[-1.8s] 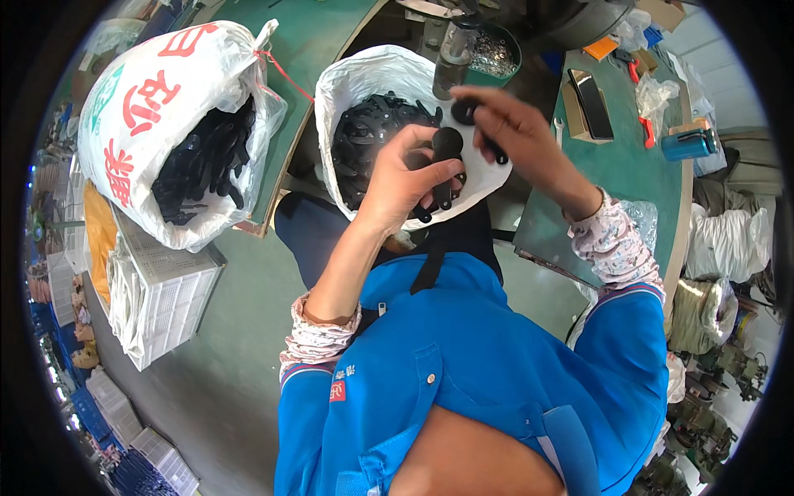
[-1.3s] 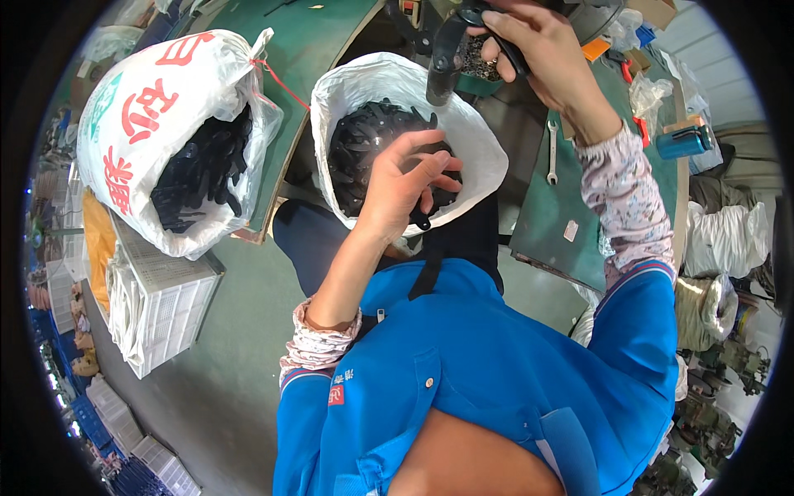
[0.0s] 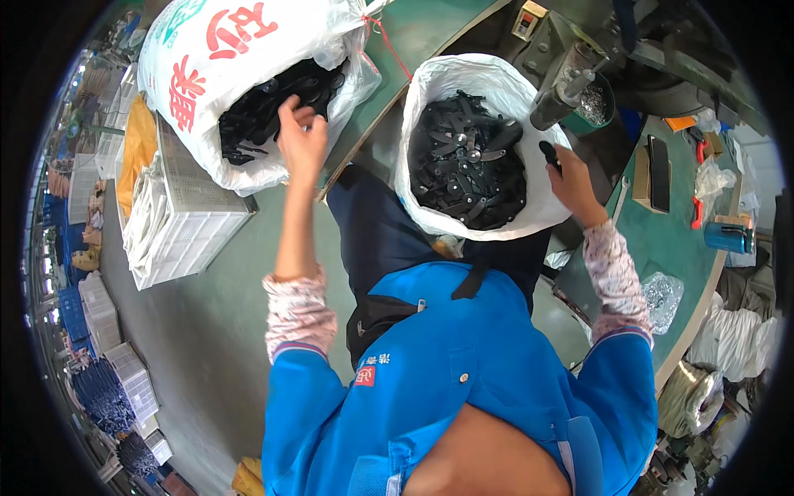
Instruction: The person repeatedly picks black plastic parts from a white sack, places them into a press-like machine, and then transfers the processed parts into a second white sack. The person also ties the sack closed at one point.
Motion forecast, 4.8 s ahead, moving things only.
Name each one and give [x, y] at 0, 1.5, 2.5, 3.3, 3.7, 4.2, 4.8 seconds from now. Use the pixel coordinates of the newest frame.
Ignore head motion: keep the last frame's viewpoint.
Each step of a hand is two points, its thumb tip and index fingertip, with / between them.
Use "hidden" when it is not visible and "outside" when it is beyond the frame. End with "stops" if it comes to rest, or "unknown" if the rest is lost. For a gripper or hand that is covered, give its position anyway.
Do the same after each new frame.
curved black plastic part: [548, 153] [491, 230] [514, 213] [511, 174] [536, 189] [603, 134] [591, 104]
bunch of black plastic parts: hidden hidden [270, 122] [398, 185] [475, 214] [452, 189] [478, 180]
left hand: [321, 116]/[296, 98] [321, 117]/[315, 80] [270, 109]/[270, 93] [413, 213]/[431, 151] [453, 229]/[512, 201] [471, 217]/[490, 156] [490, 212]/[515, 146]
right hand: [550, 167]/[553, 145] [485, 234]/[488, 222] [534, 204]/[501, 191] [523, 166]/[497, 147] [544, 179]/[520, 182] [614, 129]/[600, 111] [592, 100]/[570, 102]

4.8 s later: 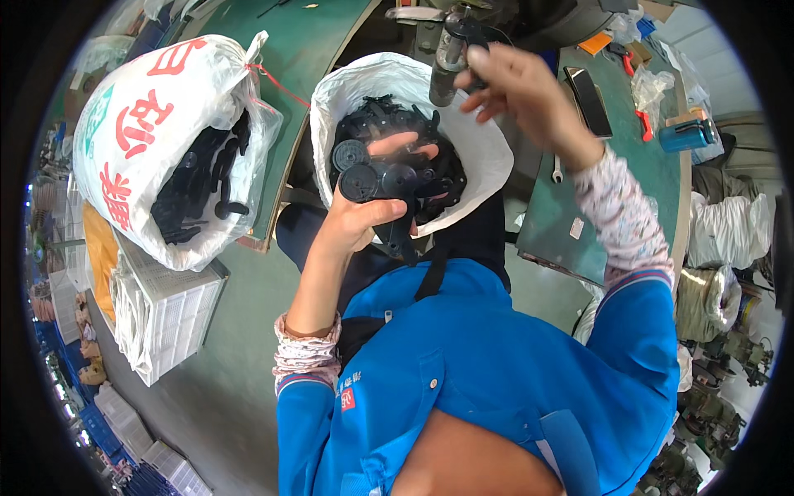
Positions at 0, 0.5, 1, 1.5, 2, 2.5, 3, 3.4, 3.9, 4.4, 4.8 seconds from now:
bunch of black plastic parts: [385, 184] [424, 191] [424, 211] [409, 185] [419, 171] [412, 160] [402, 157] [417, 170] [404, 182] [374, 153] [389, 146]
curved black plastic part: hidden hidden [447, 139] [485, 63] hidden hidden hidden hidden hidden hidden hidden
curved black plastic part: hidden hidden hidden hidden [462, 95] [485, 65] [475, 52] hidden hidden hidden hidden
curved black plastic part: hidden hidden hidden hidden hidden hidden hidden [472, 104] [484, 69] [482, 45] hidden
left hand: [404, 210]/[413, 135] [437, 229]/[455, 158] [435, 239]/[462, 194] [418, 194]/[436, 157] [438, 194]/[448, 131] [435, 173]/[433, 137] [418, 151]/[417, 131] [438, 169]/[446, 149] [408, 144]/[420, 144] [368, 119]/[382, 124] [375, 119]/[385, 119]
right hand: [475, 59]/[459, 69] [457, 152]/[418, 159] [460, 131]/[432, 121] [491, 61]/[473, 43] [470, 92]/[446, 77] [492, 60]/[471, 38] [473, 49]/[459, 41] [467, 108]/[444, 92] [484, 67]/[473, 50] [474, 32]/[461, 21] [410, 163]/[435, 118]

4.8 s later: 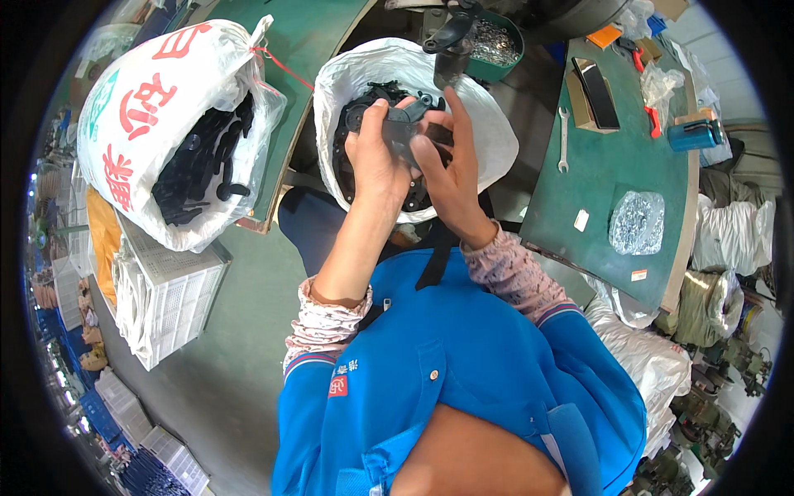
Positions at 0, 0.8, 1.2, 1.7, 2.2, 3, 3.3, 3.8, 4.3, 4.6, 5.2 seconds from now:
bunch of black plastic parts: [395, 128] [395, 115] [400, 128] [401, 128] [409, 133] [420, 121] [409, 129] [420, 136] hidden hidden hidden
curved black plastic part: hidden hidden hidden [460, 119] [500, 15] hidden hidden hidden hidden hidden hidden
curved black plastic part: hidden hidden hidden hidden hidden [472, 85] [464, 82] [491, 2] hidden hidden hidden
curved black plastic part: hidden hidden hidden hidden hidden hidden hidden hidden [435, 133] [514, 132] [445, 137]
left hand: [381, 100]/[391, 102] [414, 130]/[405, 108] [408, 129]/[416, 116] [423, 143]/[409, 122] [419, 138]/[422, 114] [443, 144]/[440, 128] [437, 138]/[435, 123] [435, 145]/[445, 128] [454, 157]/[467, 151] [328, 155]/[328, 129] [361, 160]/[357, 156]
right hand: [415, 145]/[442, 102] [441, 117]/[431, 116] [455, 113]/[446, 110] [471, 112]/[448, 108] outside [472, 97]/[456, 85] [477, 81]/[459, 64] outside [479, 104]/[461, 89] [517, 124]/[496, 122] [455, 104]/[412, 110]

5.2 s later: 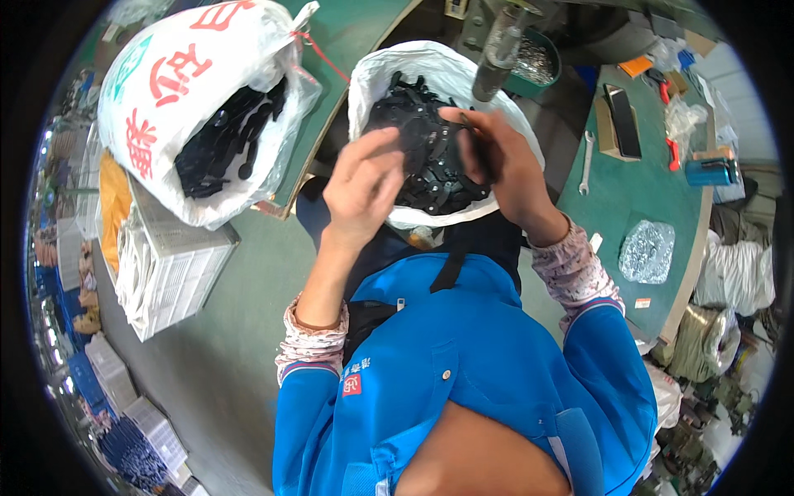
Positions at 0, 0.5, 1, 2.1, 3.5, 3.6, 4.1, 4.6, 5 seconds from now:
curved black plastic part: [478, 146] [535, 50] [540, 59] hidden hidden hidden hidden hidden hidden
bunch of black plastic parts: hidden hidden hidden hidden hidden hidden [262, 137] [401, 127] [448, 149]
left hand: [392, 159]/[390, 155] [431, 157]/[431, 132] [250, 163]/[242, 152] [261, 118]/[241, 121] [296, 108]/[274, 106] [293, 113]/[275, 105] [277, 126]/[264, 117] [414, 136]/[394, 112] [471, 162]/[466, 123]
right hand: [491, 116]/[448, 116] [540, 45]/[526, 26] [549, 49]/[533, 40] [485, 193]/[480, 175] [463, 214]/[458, 198] [464, 214]/[459, 198] [415, 199]/[408, 184] [494, 106]/[497, 96] [493, 115]/[475, 88]

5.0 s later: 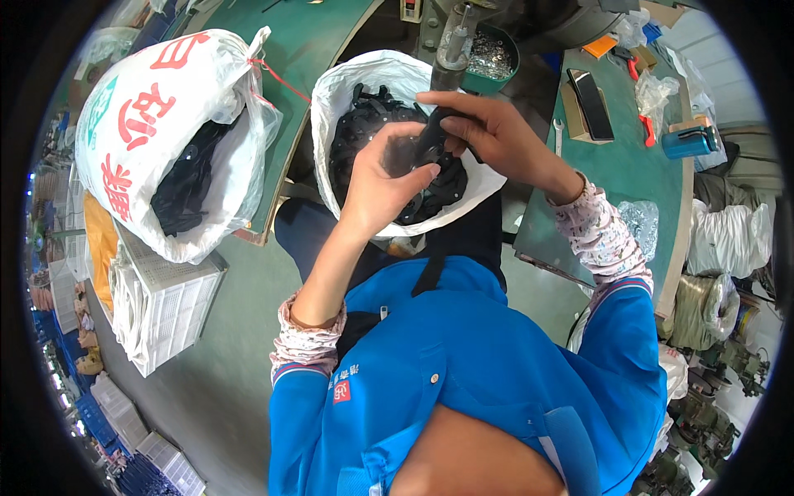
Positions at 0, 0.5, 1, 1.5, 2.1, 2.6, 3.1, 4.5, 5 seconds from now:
bunch of black plastic parts: [409, 159] [384, 167] [385, 140] [375, 147] [378, 149] [384, 139] [399, 142] hidden hidden
curved black plastic part: [447, 124] [488, 24] [483, 41] hidden hidden hidden hidden hidden hidden
curved black plastic part: hidden hidden hidden [479, 106] [474, 102] [485, 16] [484, 40] hidden hidden
curved black plastic part: hidden hidden hidden hidden hidden hidden hidden [491, 26] [488, 51]
left hand: [434, 169]/[425, 130] [385, 154]/[384, 130] [386, 126]/[378, 107] [396, 133]/[384, 122] [395, 146]/[384, 124] [399, 137]/[400, 120] [412, 138]/[425, 137] [430, 164]/[428, 141] [408, 156]/[408, 126]
right hand: [450, 119]/[429, 94] outside outside/[452, 4] [474, 106]/[473, 101] [473, 100]/[467, 80] outside/[474, 5] outside/[457, 10] outside [495, 43]/[481, 36]

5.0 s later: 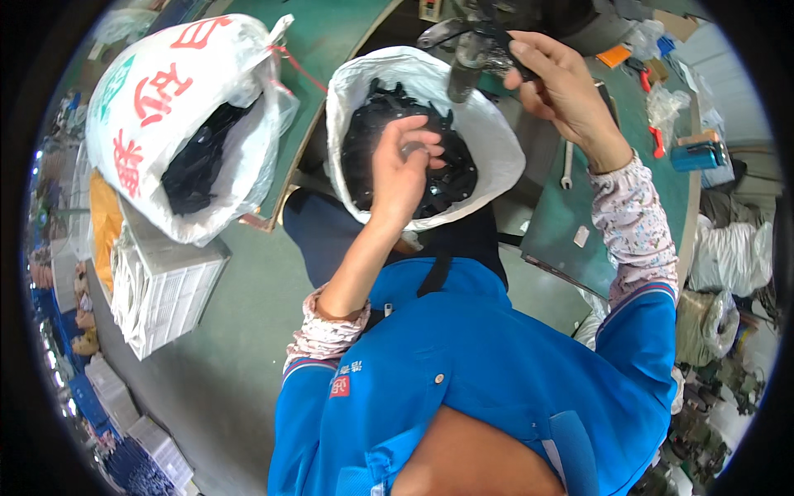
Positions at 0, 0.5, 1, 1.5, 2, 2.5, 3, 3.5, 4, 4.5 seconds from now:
red tie string: [285, 53] [285, 53] [285, 53] [285, 53] [285, 53] [285, 53] [297, 50] [285, 51] [279, 69] [277, 71]
curved black plastic part: [413, 151] [382, 133] [428, 174] [446, 205] [306, 178] hidden hidden hidden hidden hidden
small yellowish cutter: hidden hidden hidden hidden hidden hidden hidden [541, 144] [304, 59] [290, 63]
left hand: [425, 149]/[427, 120] [391, 130]/[385, 101] [216, 96]/[230, 96] [229, 91]/[228, 84] [300, 166]/[310, 160] [294, 100]/[281, 85] [295, 49]/[294, 53] [294, 51]/[293, 54] [284, 71]/[292, 71] [283, 76]/[293, 75]
right hand: [518, 45]/[504, 37] [492, 77]/[490, 41] [424, 204]/[417, 189] [438, 230]/[440, 224] [337, 202]/[333, 200] [517, 15]/[521, 13] [519, 16]/[520, 6] [548, 143]/[537, 130] [318, 70]/[313, 61] [299, 66]/[294, 61]

